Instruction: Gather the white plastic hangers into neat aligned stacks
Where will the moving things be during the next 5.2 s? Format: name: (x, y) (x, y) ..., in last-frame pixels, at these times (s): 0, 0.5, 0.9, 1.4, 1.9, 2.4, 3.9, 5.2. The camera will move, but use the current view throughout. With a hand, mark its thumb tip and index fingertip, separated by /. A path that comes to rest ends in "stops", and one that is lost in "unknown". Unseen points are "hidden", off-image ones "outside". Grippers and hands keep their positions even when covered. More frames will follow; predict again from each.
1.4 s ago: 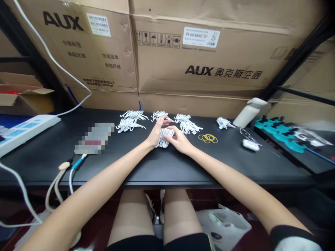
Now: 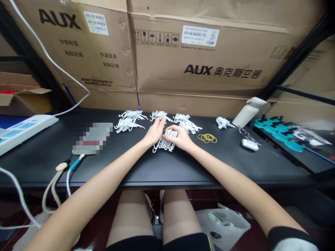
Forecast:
bundle of white plastic hangers: (167, 141) (168, 141) (168, 141) (168, 139) (170, 139) (172, 135) (162, 126) (159, 128)
left hand: (164, 118)/(166, 119) (164, 138)/(158, 143) (163, 136)/(161, 141) (167, 129)/(165, 133) (173, 130)/(166, 131) (177, 146)/(178, 134) (171, 127)/(171, 127) (169, 128)/(166, 127)
right hand: (163, 136)/(165, 132) (163, 137)/(165, 133) (163, 137)/(166, 133) (164, 136)/(167, 133) (165, 135)/(168, 130) (168, 131)/(169, 127) (171, 129)/(169, 129) (201, 107)/(196, 112)

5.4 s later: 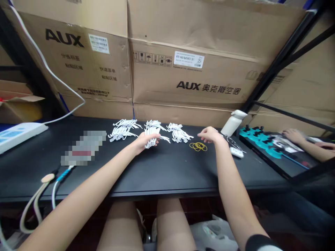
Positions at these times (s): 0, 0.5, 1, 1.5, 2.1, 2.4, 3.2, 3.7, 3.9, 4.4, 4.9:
yellow rubber band: hidden (197, 145) (183, 130) (175, 131) (162, 141) (157, 140) (155, 138) (157, 139) (158, 145) (166, 138) (165, 132)
left hand: (161, 136)/(160, 135) (160, 135)/(158, 134) (158, 134)/(158, 132) (158, 135)/(158, 133) (162, 139)/(162, 138) (158, 132)/(157, 130) (153, 128)/(151, 128) (156, 129)/(155, 131) (157, 130)/(156, 131) (162, 137)/(162, 139) (165, 139)/(165, 136)
right hand: (196, 134)/(200, 136) (199, 146)/(201, 146) (183, 126)/(185, 127) (176, 129)/(180, 129) (158, 148)/(164, 139) (158, 140)/(159, 146) (158, 144)/(156, 146) (161, 140)/(161, 140) (165, 133)/(166, 135) (171, 129)/(174, 133) (172, 130)/(170, 127)

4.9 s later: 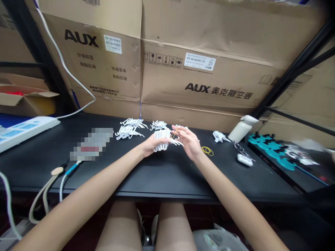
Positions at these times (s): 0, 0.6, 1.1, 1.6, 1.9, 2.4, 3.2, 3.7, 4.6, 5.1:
bundle of white plastic hangers: (162, 140) (165, 144) (172, 147) (172, 146) (170, 142) (168, 139) (167, 139) (166, 138) (179, 127) (212, 134)
left hand: (172, 141)/(171, 137) (174, 149)/(175, 141) (174, 157)/(176, 146) (176, 159)/(175, 144) (175, 150)/(172, 143) (174, 146)/(171, 140) (173, 142)/(169, 137) (170, 133)/(169, 138) (161, 124)/(167, 131) (164, 126)/(168, 134)
right hand: (179, 132)/(178, 129) (175, 138)/(180, 137) (165, 151)/(164, 141) (168, 151)/(168, 143) (178, 133)/(179, 133) (172, 142)/(172, 142) (172, 141)/(173, 143) (173, 138)/(174, 133) (188, 126)/(188, 127) (216, 131)/(213, 130)

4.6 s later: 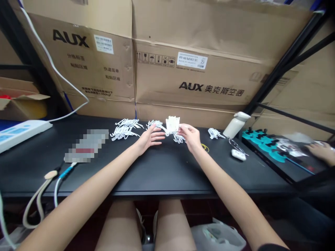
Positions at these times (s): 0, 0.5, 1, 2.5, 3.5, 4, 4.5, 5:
bundle of white plastic hangers: (172, 125) (207, 131) stops
loose pile of white plastic hangers: (180, 138) (180, 138) (180, 138) (160, 139) stops
single white plastic hanger: hidden hidden hidden hidden (168, 139) (167, 135) (179, 128) (166, 134)
left hand: (156, 124)/(163, 130) (159, 125)/(164, 133) (159, 125)/(164, 134) (160, 137)/(159, 133) (163, 141)/(162, 142) (164, 142)/(162, 142) (164, 142)/(161, 143) (166, 136)/(165, 136)
right hand: (183, 125)/(182, 125) (211, 129)/(208, 128) (200, 129)/(203, 127) (173, 143)/(171, 141) (173, 139)/(174, 141) (173, 138)/(174, 140) (184, 127)/(184, 130) (172, 134)/(171, 137)

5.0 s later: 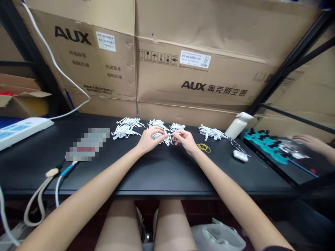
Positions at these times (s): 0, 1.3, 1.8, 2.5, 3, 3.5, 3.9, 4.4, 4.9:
single white plastic hanger: (167, 134) (159, 128) (157, 132) hidden hidden hidden hidden hidden hidden
single white plastic hanger: hidden (170, 139) (177, 135) (168, 135) (166, 137) (167, 135) (167, 135) (169, 132) (170, 131)
left hand: (168, 136)/(166, 136) (161, 127)/(159, 129) (161, 129)/(159, 132) (165, 132)/(160, 131) (167, 134)/(162, 132) (169, 137)/(166, 134) stops
right hand: (173, 134)/(173, 136) (176, 142)/(174, 142) (184, 135)/(183, 135) (172, 140)/(173, 139) (171, 141)/(171, 140) (171, 140)/(171, 139) (171, 140)/(172, 139) (173, 136)/(174, 136) (174, 135)/(175, 135)

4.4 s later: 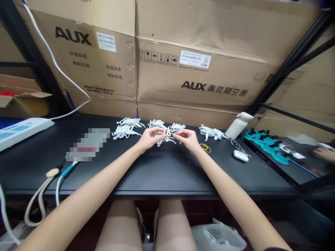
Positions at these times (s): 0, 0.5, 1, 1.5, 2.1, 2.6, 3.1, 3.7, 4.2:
single white plastic hanger: (169, 132) (170, 131) (174, 128) (165, 136) (158, 133) (155, 131) (155, 131) hidden hidden
single white plastic hanger: hidden hidden hidden hidden hidden (165, 137) (168, 138) (175, 136) (169, 134)
left hand: (168, 136)/(167, 133) (168, 136)/(166, 134) (168, 135)/(166, 134) (168, 134)/(165, 133) (168, 133)/(163, 131) (156, 124)/(157, 126) (154, 123)/(155, 126) (159, 124)/(157, 129) (160, 126)/(159, 129)
right hand: (173, 136)/(174, 136) (174, 135)/(175, 135) (179, 131)/(180, 129) (171, 139)/(171, 137) (169, 139)/(168, 139) (169, 142)/(166, 139) (177, 142)/(175, 143) (182, 140)/(182, 141) (174, 141)/(175, 141)

